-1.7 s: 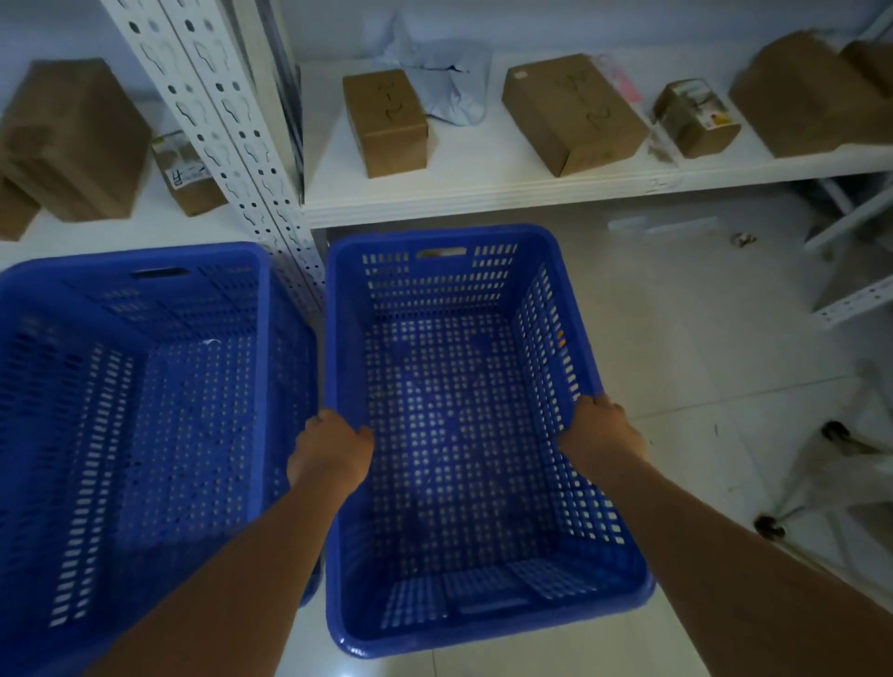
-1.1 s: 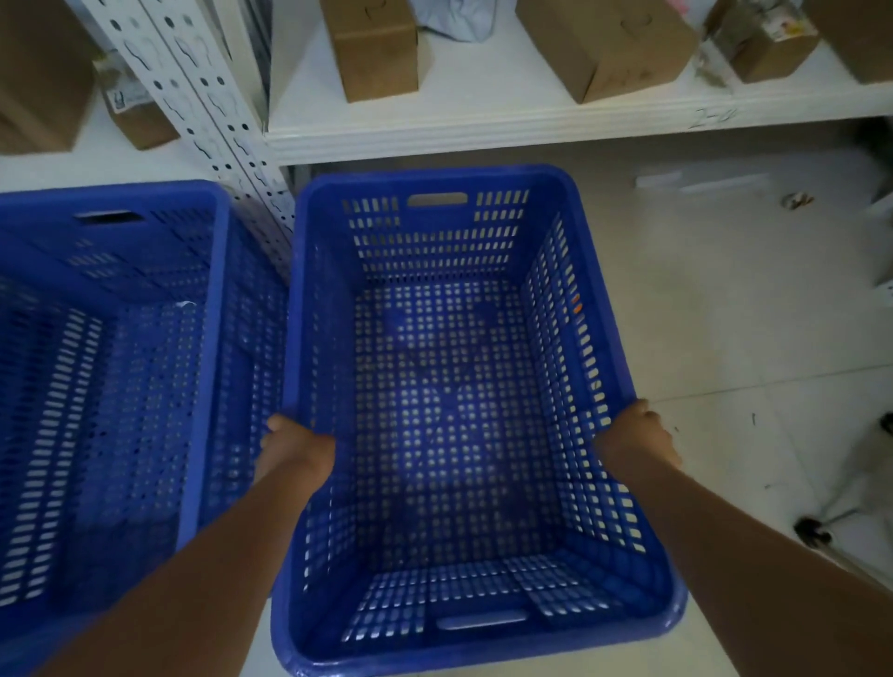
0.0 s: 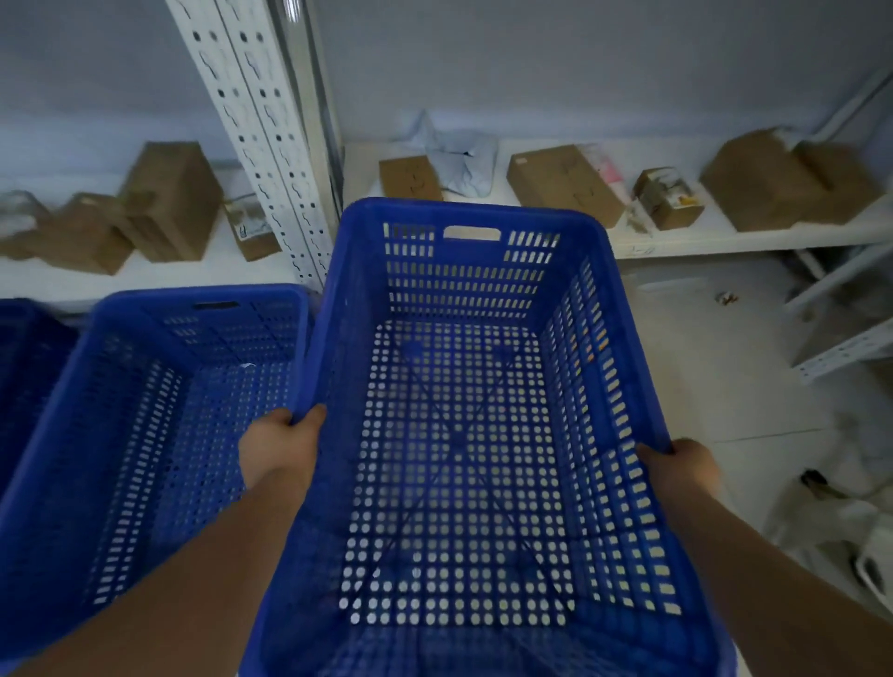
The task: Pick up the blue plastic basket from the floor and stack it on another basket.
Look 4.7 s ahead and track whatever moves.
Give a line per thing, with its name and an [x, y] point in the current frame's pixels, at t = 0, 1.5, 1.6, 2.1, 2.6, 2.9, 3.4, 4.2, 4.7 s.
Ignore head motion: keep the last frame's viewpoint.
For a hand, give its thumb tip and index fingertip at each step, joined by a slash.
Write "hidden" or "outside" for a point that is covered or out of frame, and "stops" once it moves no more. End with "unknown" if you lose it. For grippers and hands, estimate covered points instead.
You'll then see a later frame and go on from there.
large blue plastic basket: [467, 454] hidden hidden hidden outside outside outside outside outside
right hand: [639, 443]/[652, 460] outside unknown

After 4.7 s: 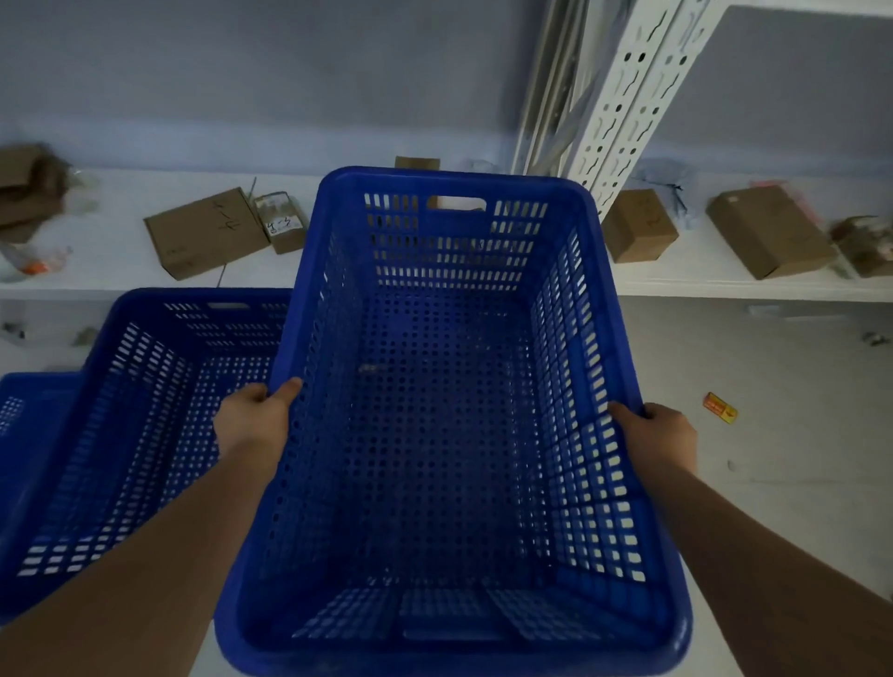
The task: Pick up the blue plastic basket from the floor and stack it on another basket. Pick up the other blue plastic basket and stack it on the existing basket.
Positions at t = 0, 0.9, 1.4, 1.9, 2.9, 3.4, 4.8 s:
large dark blue plastic basket: [167, 426] [167, 426] [167, 426] [167, 426] [167, 426] [167, 426] [172, 462]
left hand: [298, 376]/[282, 402] [290, 386]/[275, 423] [300, 396]/[280, 385] [89, 139]/[91, 153] unknown
right hand: [613, 401]/[620, 428] [612, 411]/[618, 435] [613, 433]/[636, 412] [565, 226]/[560, 247] unknown

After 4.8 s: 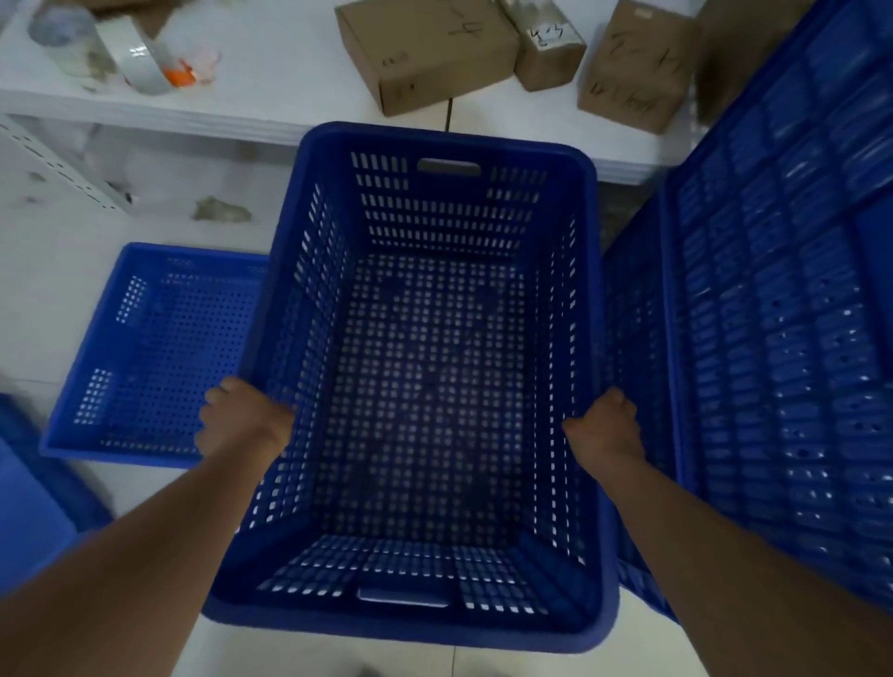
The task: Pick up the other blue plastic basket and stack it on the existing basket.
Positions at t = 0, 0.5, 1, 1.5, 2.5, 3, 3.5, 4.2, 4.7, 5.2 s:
large dark blue plastic basket: [426, 391] [425, 436] [247, 403] hidden hidden hidden hidden hidden hidden hidden
left hand: [284, 405]/[222, 386] [221, 375]/[205, 390] outside unknown
right hand: [564, 417]/[606, 392] [627, 395]/[651, 383] outside unknown

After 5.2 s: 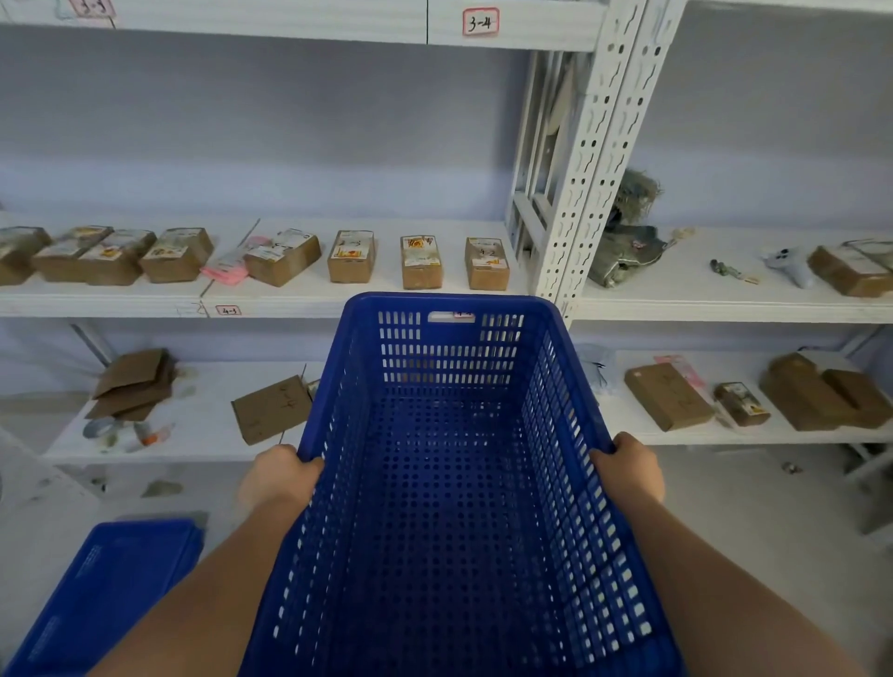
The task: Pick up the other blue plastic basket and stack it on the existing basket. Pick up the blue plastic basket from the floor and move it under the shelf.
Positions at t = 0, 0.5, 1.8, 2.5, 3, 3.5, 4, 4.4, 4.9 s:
left hand: [315, 457]/[302, 476] [312, 459]/[297, 485] [317, 453]/[304, 473] [358, 464]/[349, 462] [249, 510]/[248, 503] outside outside outside outside
right hand: [597, 455]/[609, 463] [597, 456]/[609, 465] [592, 445]/[602, 454] [544, 458]/[552, 433] [461, 514]/[479, 488] [72, 548]/[109, 500] outside outside outside

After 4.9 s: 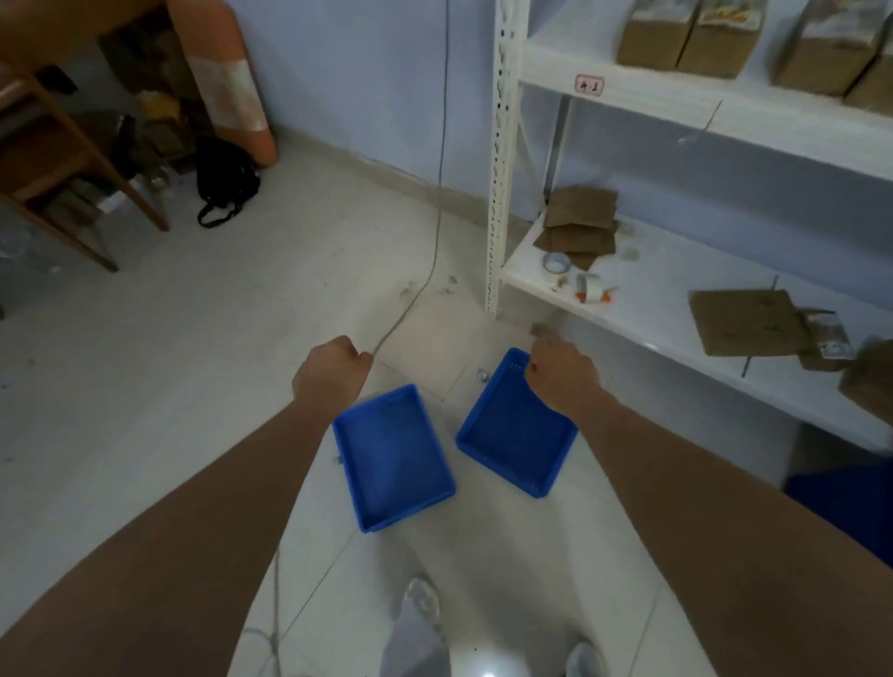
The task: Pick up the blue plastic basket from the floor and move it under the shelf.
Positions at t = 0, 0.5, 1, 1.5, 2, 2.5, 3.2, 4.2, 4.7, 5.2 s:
small shallow blue basket: [393, 456] [393, 456] [393, 456] [393, 457] [399, 467] [457, 411] [520, 407] stops
left hand: [358, 355]/[348, 364] [333, 373]/[329, 382] [349, 464]/[339, 466] [361, 496]/[351, 500] [347, 506]/[348, 504] [398, 435]/[400, 435] [464, 401]/[462, 401] [473, 403]/[471, 401] [473, 401]/[471, 402] [480, 385]/[478, 386]
right hand: [535, 358]/[537, 359] [448, 369]/[449, 379] [435, 443]/[438, 439] [433, 457]/[434, 455] [456, 472]/[453, 465] [513, 444]/[516, 437] [564, 456]/[569, 449] [569, 456]/[568, 450] [568, 452]/[566, 449] [569, 441]/[573, 440]

